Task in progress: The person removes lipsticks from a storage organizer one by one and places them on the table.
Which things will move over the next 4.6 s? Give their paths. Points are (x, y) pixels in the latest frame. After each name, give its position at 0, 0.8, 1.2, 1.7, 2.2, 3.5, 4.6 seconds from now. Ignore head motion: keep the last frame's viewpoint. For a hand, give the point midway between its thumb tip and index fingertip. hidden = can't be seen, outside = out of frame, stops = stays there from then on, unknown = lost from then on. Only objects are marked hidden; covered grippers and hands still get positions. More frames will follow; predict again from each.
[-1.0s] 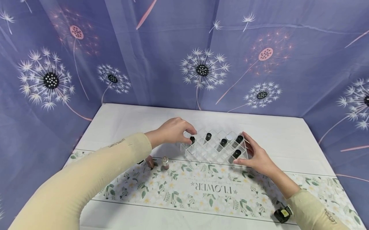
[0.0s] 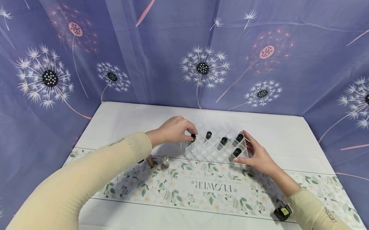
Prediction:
black lipstick tube: (193, 139) (193, 134) (191, 134) (186, 144) (182, 153) (183, 162) (182, 162)
left hand: (197, 137) (197, 130) (195, 131) (190, 140) (186, 150) (188, 160) (186, 159)

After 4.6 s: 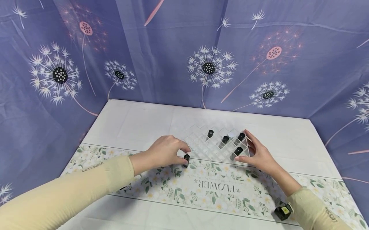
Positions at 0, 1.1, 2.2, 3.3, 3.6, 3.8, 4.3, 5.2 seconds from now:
left hand: (191, 158) (195, 140) (210, 128) (214, 130) stops

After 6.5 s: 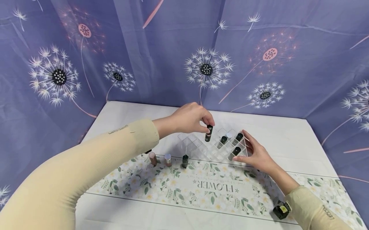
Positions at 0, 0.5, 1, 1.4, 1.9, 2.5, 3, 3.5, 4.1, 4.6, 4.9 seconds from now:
black lipstick tube with label: (208, 133) (204, 144) (202, 153) (202, 160) (201, 163) stops
left hand: (213, 130) (209, 141) (207, 152) (207, 158) (206, 162) (205, 162) (204, 161) (199, 149) (186, 130) (184, 127) (183, 129)

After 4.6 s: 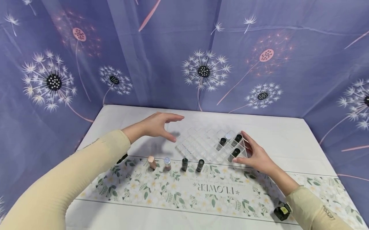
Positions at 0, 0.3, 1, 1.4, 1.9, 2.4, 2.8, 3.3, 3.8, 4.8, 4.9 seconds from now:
left hand: (182, 129) (182, 131) (185, 134) (188, 136) stops
right hand: (240, 145) (240, 145) (240, 145) (240, 145) (240, 145) (240, 145) (241, 145) (241, 145) (241, 145) (240, 135) (239, 134)

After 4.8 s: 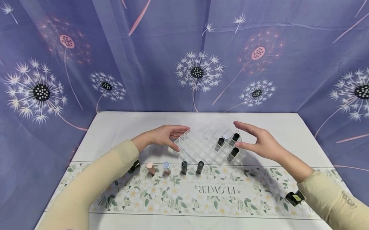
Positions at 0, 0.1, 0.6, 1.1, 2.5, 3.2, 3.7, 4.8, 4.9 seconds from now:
black lipstick tube with gold band: (220, 144) (220, 144) (220, 144) (220, 144) (220, 142) (221, 140) (222, 137) (217, 155) (217, 156)
right hand: (237, 134) (236, 134) (227, 134) (222, 136) (221, 140) (221, 137) (224, 133) (220, 152) (219, 154)

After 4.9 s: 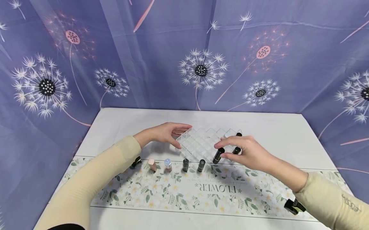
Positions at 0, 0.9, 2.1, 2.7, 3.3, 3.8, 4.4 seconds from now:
black lipstick tube with gold band: (219, 155) (214, 165) stops
right hand: (221, 153) (215, 163) (227, 145) (229, 135) stops

